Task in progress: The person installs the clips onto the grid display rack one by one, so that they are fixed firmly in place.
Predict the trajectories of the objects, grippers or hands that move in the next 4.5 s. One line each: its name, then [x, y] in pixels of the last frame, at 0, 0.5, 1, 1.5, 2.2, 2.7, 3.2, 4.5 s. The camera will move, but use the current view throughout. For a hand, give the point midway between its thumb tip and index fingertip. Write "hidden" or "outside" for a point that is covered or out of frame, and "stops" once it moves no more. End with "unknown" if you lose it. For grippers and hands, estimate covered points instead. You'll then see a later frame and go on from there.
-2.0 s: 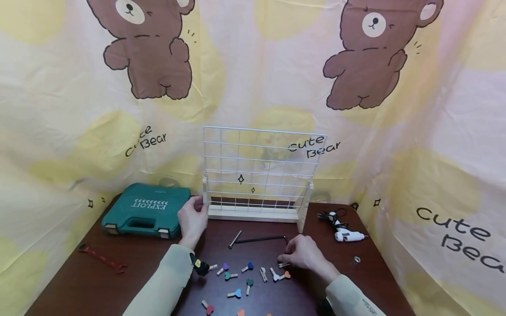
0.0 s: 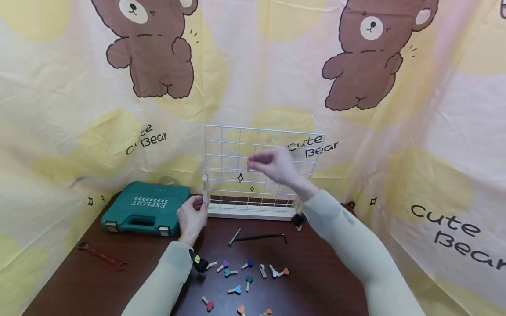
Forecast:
orange heart clip: [249, 165] [212, 118] [208, 121] stops
orange heart clip: [284, 272] [284, 272] [284, 272] [284, 272] [283, 273] [286, 256] [264, 174] [219, 122]
right hand: [252, 163] [215, 117] [211, 118] [260, 180] [289, 273] [294, 256] [265, 174] [225, 116]

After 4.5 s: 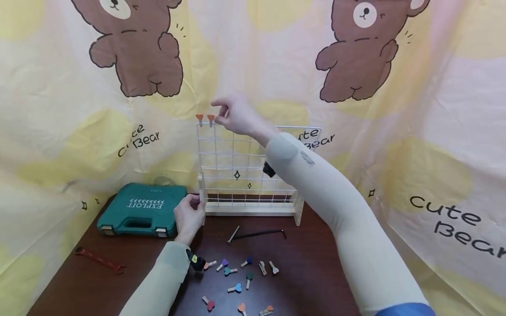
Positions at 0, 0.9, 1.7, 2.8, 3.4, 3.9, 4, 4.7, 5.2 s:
pale blue heart clip: [274, 268] [274, 266] [273, 235] [221, 119] stops
pale blue heart clip: [263, 268] [263, 268] [263, 268] [263, 268] [263, 268] [263, 268] [263, 268] [262, 257] [256, 174]
right hand: [217, 113] [279, 263] [277, 236] [223, 115] [238, 154] [267, 258] [267, 263] [266, 257] [257, 176]

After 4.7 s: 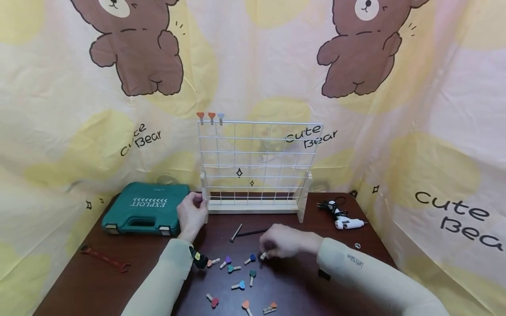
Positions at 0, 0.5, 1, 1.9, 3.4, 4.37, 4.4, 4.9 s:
pale blue heart clip: [264, 255] [258, 171] [234, 115] stops
navy heart clip: [251, 258] [251, 258] [251, 258] [251, 258] [253, 138] [240, 118] stops
right hand: [269, 255] [258, 173] [238, 112] [247, 205] [255, 140] [247, 121] [248, 124] [251, 257]

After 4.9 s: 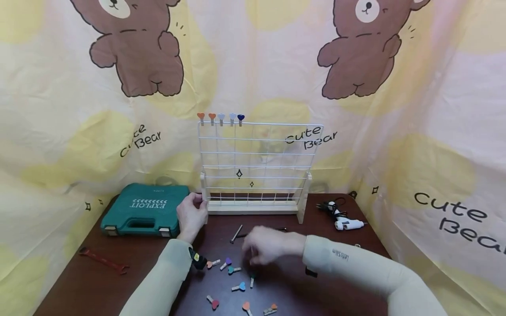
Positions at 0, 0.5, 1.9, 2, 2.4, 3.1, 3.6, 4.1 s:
dark green heart clip: [252, 279] [253, 278] [249, 119] stops
orange heart clip: [270, 309] [270, 309] [270, 309] [270, 309] [270, 309] [271, 307] [271, 299] [276, 224]
right hand: [252, 258] [259, 278] [251, 116] [253, 116] [261, 198] [273, 307] [278, 302] [279, 224]

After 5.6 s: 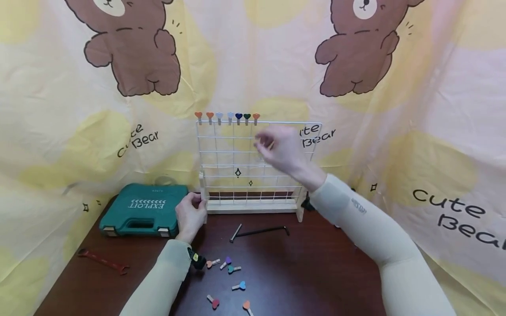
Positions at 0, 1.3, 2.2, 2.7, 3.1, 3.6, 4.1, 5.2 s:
teal heart clip: [233, 269] [249, 247] [272, 114] [267, 118] stops
bright blue heart clip: [240, 286] [240, 286] [240, 286] [240, 286] [240, 286] [240, 287] [248, 254] [275, 118]
right hand: [259, 142] [252, 247] [274, 114] [271, 116] [256, 205] [245, 288] [257, 255] [279, 113]

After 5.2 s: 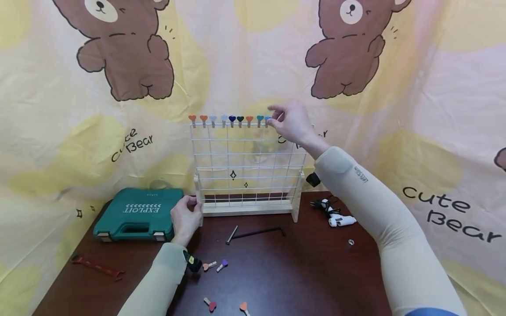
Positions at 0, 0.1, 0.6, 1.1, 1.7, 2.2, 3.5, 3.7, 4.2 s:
orange heart clip: [244, 308] [244, 308] [244, 308] [241, 308] [258, 232] [280, 120] stops
right hand: [271, 115] [273, 114] [246, 245] [242, 309] [259, 231] [283, 118] [234, 256] [227, 264] [232, 266]

